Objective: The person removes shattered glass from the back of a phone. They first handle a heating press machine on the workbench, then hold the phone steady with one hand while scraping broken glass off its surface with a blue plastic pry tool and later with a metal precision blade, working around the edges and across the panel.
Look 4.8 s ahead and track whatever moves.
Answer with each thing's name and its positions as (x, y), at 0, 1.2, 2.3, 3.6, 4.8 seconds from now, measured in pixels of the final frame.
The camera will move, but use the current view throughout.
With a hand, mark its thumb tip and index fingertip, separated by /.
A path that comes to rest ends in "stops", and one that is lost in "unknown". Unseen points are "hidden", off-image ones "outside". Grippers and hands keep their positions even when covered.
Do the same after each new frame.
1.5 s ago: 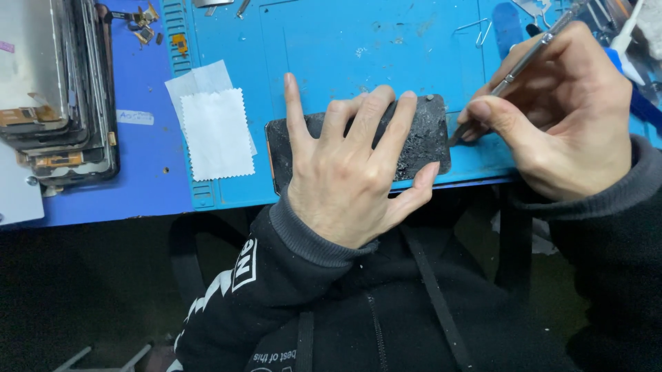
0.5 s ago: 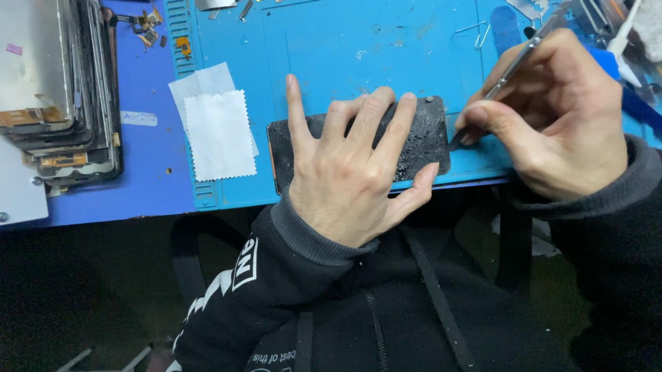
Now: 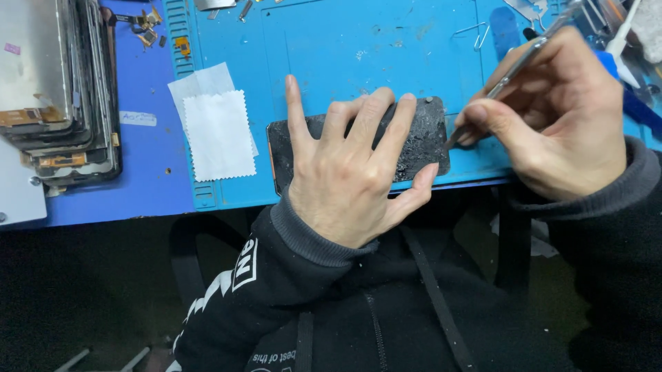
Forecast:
silver metal precision blade: (511, 73) (513, 73) (510, 75) (571, 118) (550, 133)
right hand: (480, 105)/(500, 76) (476, 107)/(498, 76) (474, 111)/(489, 69) (520, 118)/(556, 106) (486, 132)/(532, 115)

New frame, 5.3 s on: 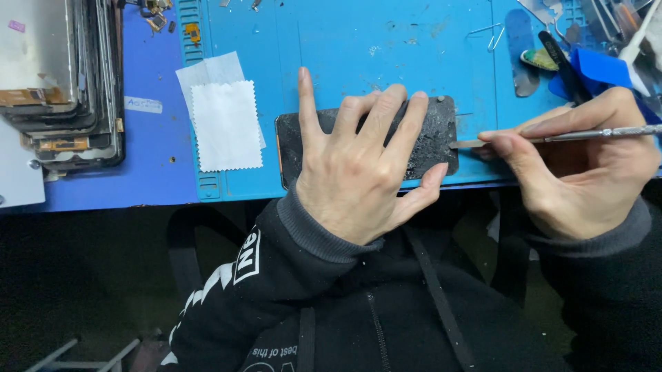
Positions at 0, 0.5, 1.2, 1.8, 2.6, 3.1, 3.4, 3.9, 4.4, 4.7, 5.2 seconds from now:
silver metal precision blade: (564, 136) (566, 135) (564, 134) (565, 135) (561, 136) (563, 143) (559, 145) stops
right hand: (500, 133)/(548, 119) (502, 131)/(547, 125) (497, 130)/(544, 120) (502, 130)/(547, 120) (501, 134)/(545, 124) (498, 137)/(543, 125) (496, 139)/(540, 129) (493, 140)/(536, 130) (490, 141)/(536, 131) stops

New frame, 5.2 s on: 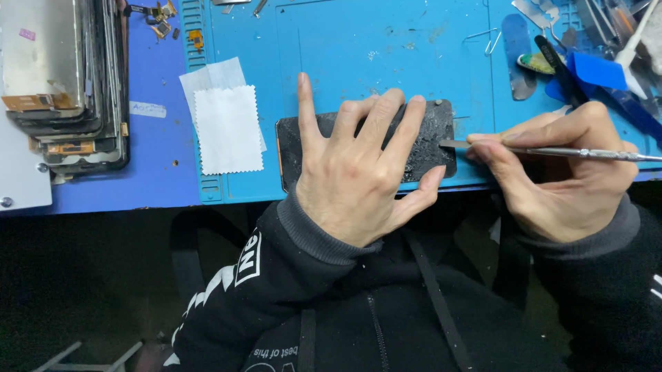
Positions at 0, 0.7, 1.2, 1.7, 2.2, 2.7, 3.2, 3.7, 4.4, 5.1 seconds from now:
silver metal precision blade: (553, 151) (563, 150) (561, 149) (556, 151) (553, 149) (559, 144) (560, 149) (556, 167) (555, 164) (566, 168)
right hand: (487, 144)/(532, 134) (492, 139)/(538, 131) (492, 141)/(538, 130) (490, 141)/(535, 132) (488, 139)/(535, 131) (494, 135)/(540, 127) (494, 135)/(540, 127) (487, 142)/(532, 139) (483, 140)/(527, 137) (505, 147)/(540, 140)

